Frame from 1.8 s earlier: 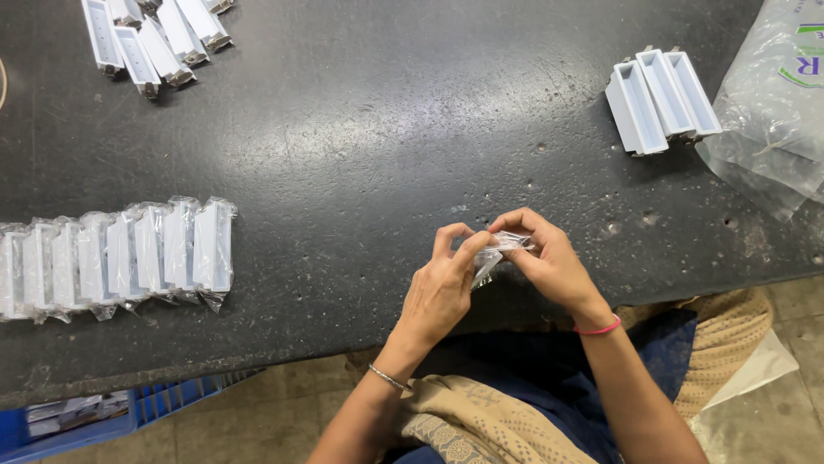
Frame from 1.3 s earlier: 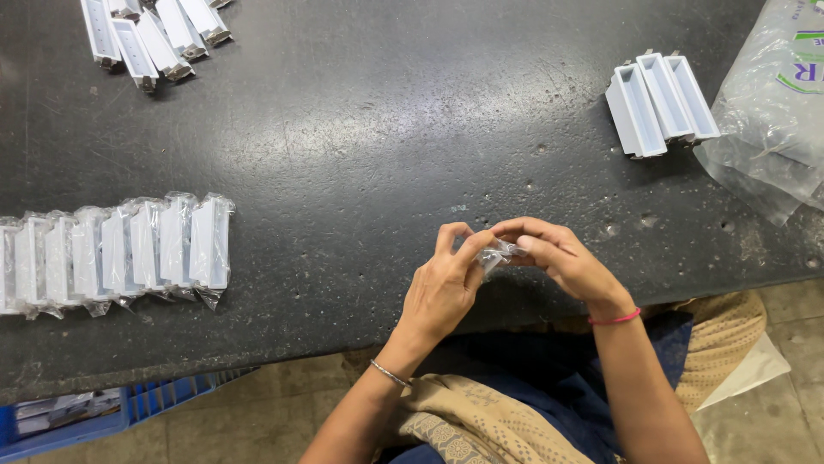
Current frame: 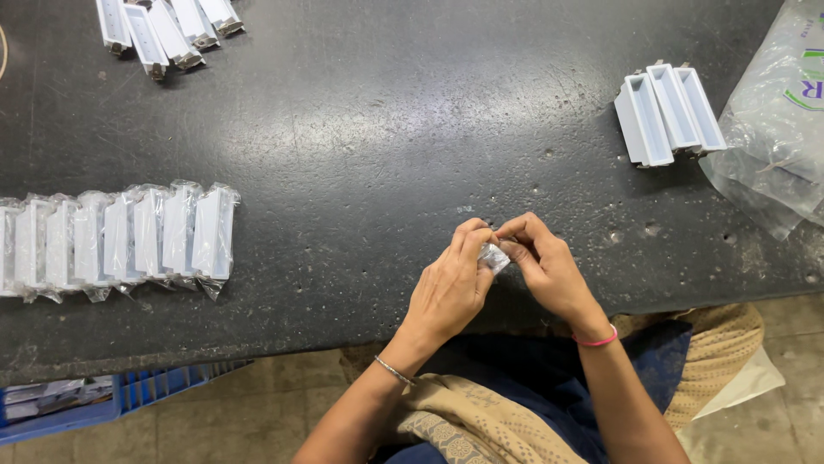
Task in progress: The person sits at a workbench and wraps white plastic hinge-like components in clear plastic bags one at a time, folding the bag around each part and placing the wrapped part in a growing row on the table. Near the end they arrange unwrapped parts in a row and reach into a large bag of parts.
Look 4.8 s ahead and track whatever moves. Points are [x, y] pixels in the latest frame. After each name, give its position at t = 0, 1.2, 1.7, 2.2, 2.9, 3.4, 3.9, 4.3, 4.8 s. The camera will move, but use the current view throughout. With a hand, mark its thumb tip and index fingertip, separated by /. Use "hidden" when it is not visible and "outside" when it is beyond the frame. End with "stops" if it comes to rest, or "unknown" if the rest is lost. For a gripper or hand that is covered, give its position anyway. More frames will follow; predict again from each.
white plastic housing in clear wrap: [487, 256] [234, 199] hidden hidden [96, 235] stops
white plastic housing with metal clips: [642, 121] [642, 121] [642, 121] [642, 121] [627, 120] [485, 136] [496, 139] stops
white plastic housing with metal clips: [672, 107] [672, 107] [672, 107] [672, 107] [650, 100] [503, 115] [514, 122] stops
white plastic housing with metal clips: [700, 110] [700, 110] [700, 110] [700, 110] [675, 93] [527, 105] [552, 121] stops
left hand: [487, 265]/[489, 235] [273, 196]/[265, 180] unknown
right hand: [504, 243]/[501, 236] [511, 237]/[502, 215] [521, 275]/[510, 256] [652, 182]/[663, 171] [638, 124]/[656, 126] [496, 139]/[512, 132] [694, 191]/[729, 178] [649, 170]/[651, 167] [704, 159]/[718, 157]

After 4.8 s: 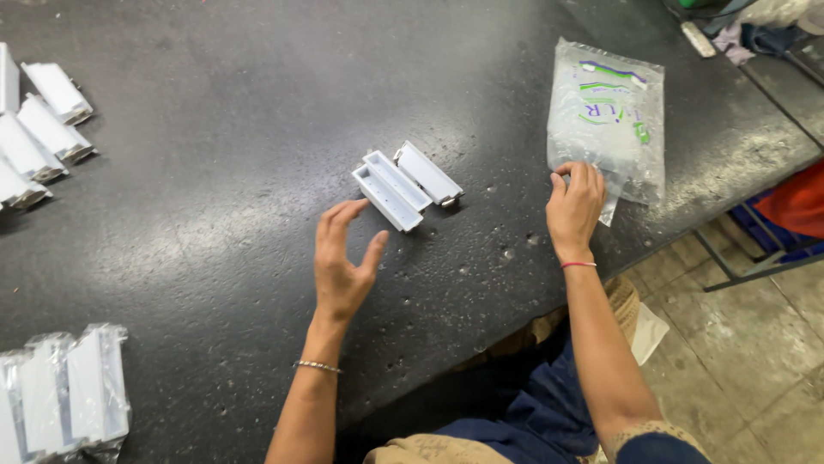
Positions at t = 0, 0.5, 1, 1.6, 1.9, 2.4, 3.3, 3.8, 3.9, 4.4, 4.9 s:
small clear plastic bag: [595, 196] [456, 324] [437, 351] [435, 350] [438, 357] [437, 377] [437, 322] [490, 267] [482, 262] [364, 288] [329, 285]
left hand: [385, 234]/[362, 201] [425, 282]/[419, 267] [394, 288]/[395, 292] [407, 297]/[400, 275] [417, 306]/[422, 278] [389, 305]/[393, 321] [448, 310]/[459, 302] [473, 337]/[478, 350] [465, 333]/[471, 345] [311, 288]/[314, 291] [293, 290]/[259, 284]
right hand: [552, 173]/[560, 169] [441, 274]/[436, 259] [437, 281]/[430, 283] [433, 283]/[430, 284] [432, 287]/[428, 286] [439, 306]/[433, 312] [437, 335]/[427, 317] [447, 247]/[482, 215] [434, 268]/[462, 209] [380, 348]/[361, 269] [378, 347]/[363, 274]

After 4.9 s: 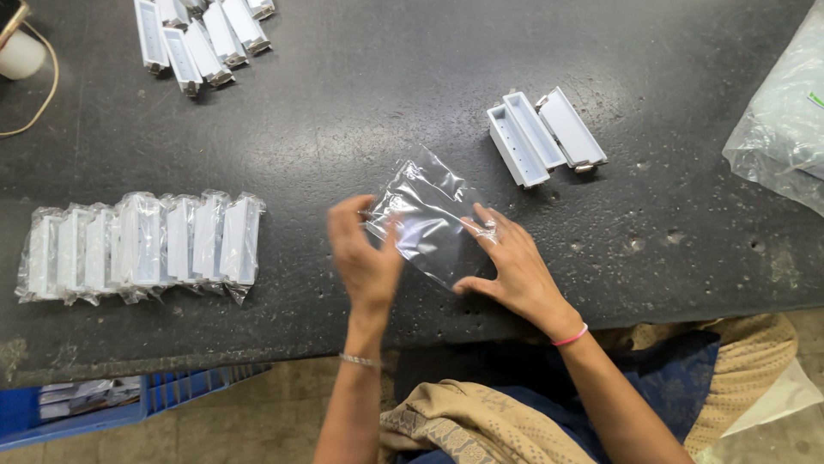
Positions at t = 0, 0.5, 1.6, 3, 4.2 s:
white plastic housing with metal clips: [518, 147] [518, 147] [468, 226] [449, 243] [472, 246]
small clear plastic bag: [431, 219] [417, 209] [426, 220] [432, 242] [474, 241]
left hand: [399, 214]/[372, 198] [459, 246]/[451, 213] [468, 228]/[465, 203] [481, 244]/[478, 207] [468, 217]/[451, 212]
right hand: [459, 291]/[466, 218] [525, 205]/[532, 187] [493, 239]/[497, 239] [484, 265]/[476, 245] [491, 271]/[494, 218]

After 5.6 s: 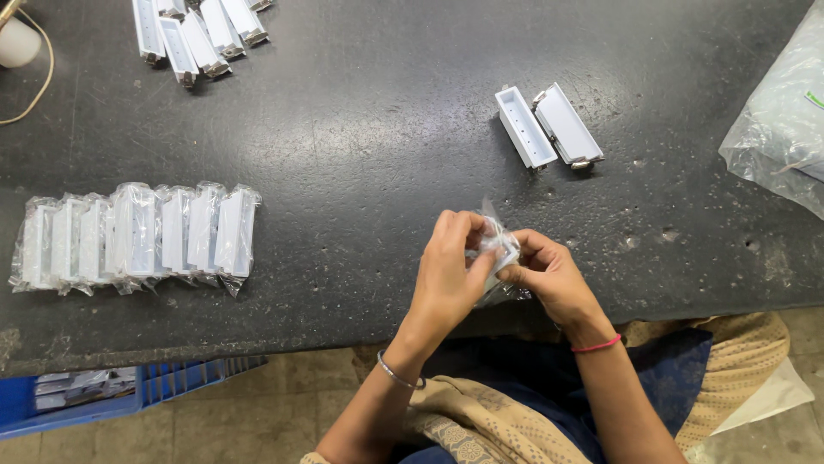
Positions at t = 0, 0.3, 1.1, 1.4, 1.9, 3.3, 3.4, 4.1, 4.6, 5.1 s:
left hand: [497, 250]/[484, 229] [492, 260]/[487, 231] [485, 252]/[465, 199] [489, 248]/[473, 214] [476, 249]/[483, 229] [484, 262]/[502, 234] [486, 262]/[501, 233] [484, 262]/[498, 236] [483, 260]/[494, 235] [489, 272]/[486, 228]
right hand: [501, 274]/[497, 248] [506, 268]/[502, 244] [489, 263]/[505, 207] [526, 229]/[525, 219] [544, 237]/[539, 218] [512, 241]/[510, 230] [513, 243]/[509, 231] [508, 248]/[500, 236] [508, 246]/[500, 234] [498, 255]/[503, 239]

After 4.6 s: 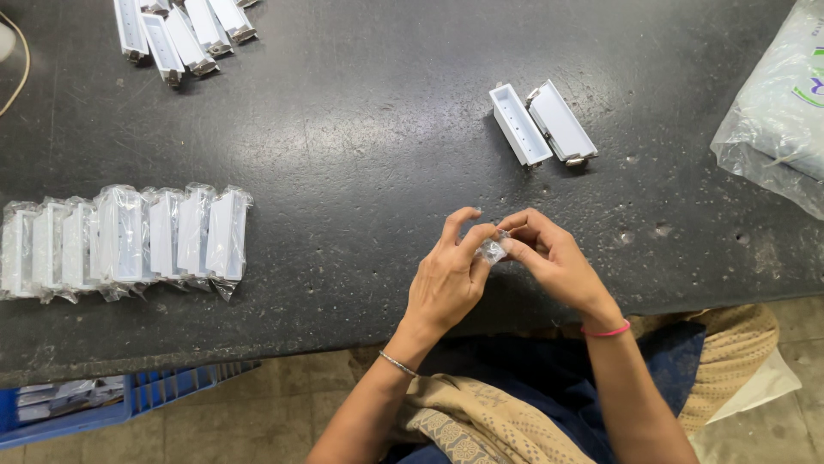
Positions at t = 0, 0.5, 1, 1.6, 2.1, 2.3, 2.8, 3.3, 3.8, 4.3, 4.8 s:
white plastic housing with metal clips: [487, 251] [489, 255] [385, 224] [156, 223] hidden hidden hidden hidden hidden hidden [169, 234]
small clear plastic bag: [491, 250] [490, 252] [388, 220] [156, 223] hidden hidden hidden hidden hidden hidden [169, 234]
small clear plastic bag: hidden hidden hidden hidden hidden hidden hidden [796, 171] [801, 176] [677, 191] [541, 290]
large printed plastic packet of bags: [780, 113] [780, 113] [780, 113] [780, 113] [780, 113] [780, 113] [821, 94] outside stops
left hand: [482, 258]/[493, 233] [489, 270]/[485, 226] [408, 231]/[401, 191] [166, 216]/[145, 187] [380, 189]/[363, 157] [430, 198]/[419, 167] [429, 200]/[422, 180] [426, 203]/[422, 186] [426, 203]/[422, 186] [462, 215]/[448, 166] [525, 275]/[517, 250]
right hand: [507, 243]/[498, 231] [496, 253]/[501, 236] [527, 226]/[523, 212] [515, 238]/[511, 231] [618, 214]/[617, 206] [745, 185]/[765, 162] [772, 146]/[773, 127] [745, 183]/[749, 175] [783, 180]/[789, 183] [659, 221]/[656, 219] [560, 252]/[552, 255]

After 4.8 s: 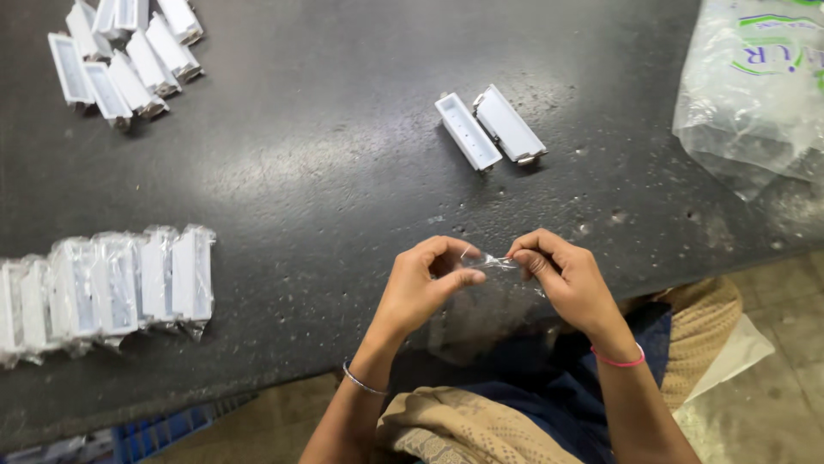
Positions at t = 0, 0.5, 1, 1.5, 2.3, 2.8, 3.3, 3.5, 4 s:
small clear plastic bag: [502, 290] [487, 308] [495, 315] [508, 340] [516, 344] [509, 343] [493, 338] stops
left hand: [483, 277]/[475, 254] [472, 263]/[468, 258] [471, 246]/[472, 256] [459, 252]/[462, 263] [491, 281]/[489, 260] [487, 282]/[487, 269] [486, 279]/[499, 270] [480, 265]/[485, 264] [486, 290]/[493, 268]
right hand: [516, 251]/[510, 254] [493, 267]/[492, 257] [497, 253]/[496, 261] [501, 257]/[496, 260] [504, 264]/[504, 270] [508, 259]/[504, 258] [506, 256]/[506, 267] [502, 256]/[501, 261] [501, 263]/[505, 263]

